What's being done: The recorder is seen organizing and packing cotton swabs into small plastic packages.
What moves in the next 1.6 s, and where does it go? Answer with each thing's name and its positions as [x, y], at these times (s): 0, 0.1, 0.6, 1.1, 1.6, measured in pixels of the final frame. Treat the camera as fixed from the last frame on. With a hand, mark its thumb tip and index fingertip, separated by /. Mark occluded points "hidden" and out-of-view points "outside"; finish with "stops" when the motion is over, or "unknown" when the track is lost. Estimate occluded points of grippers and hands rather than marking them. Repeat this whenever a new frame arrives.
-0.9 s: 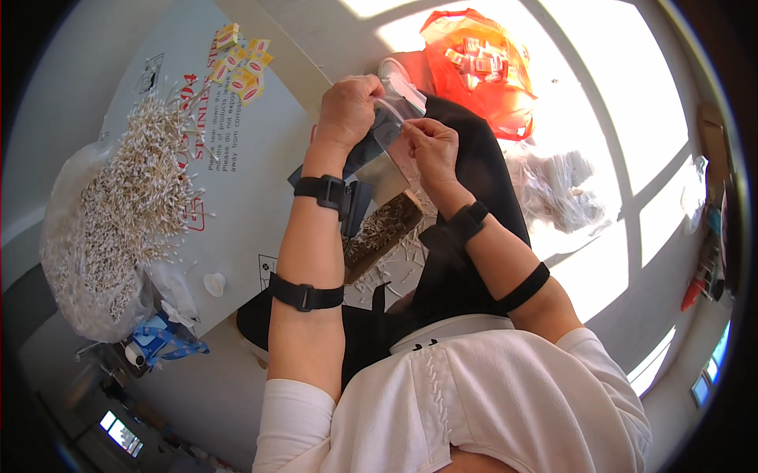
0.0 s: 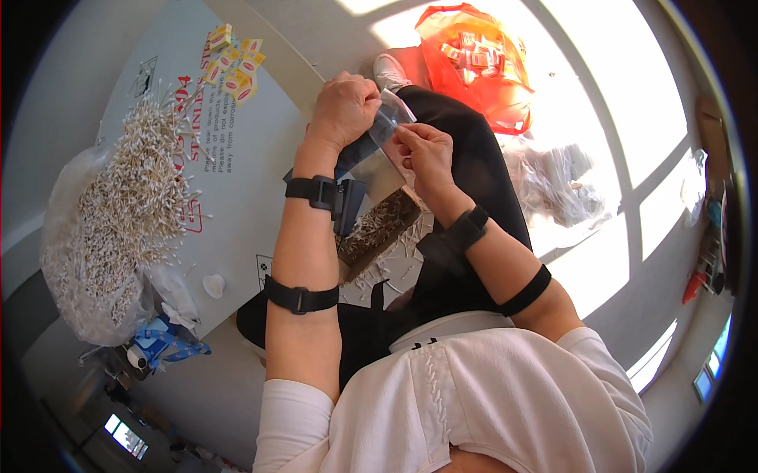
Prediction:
small clear plastic bag: [390, 122] [389, 119] [388, 117] [387, 115] [376, 132]
left hand: [371, 98]/[372, 95] [372, 98]/[370, 96] [348, 118]/[345, 114] [342, 114]/[338, 107] [165, 328]/[158, 333]
right hand: [398, 126]/[394, 129] [395, 126]/[393, 127] [370, 149]/[379, 150] [375, 149]/[388, 154] [381, 170]/[392, 175]

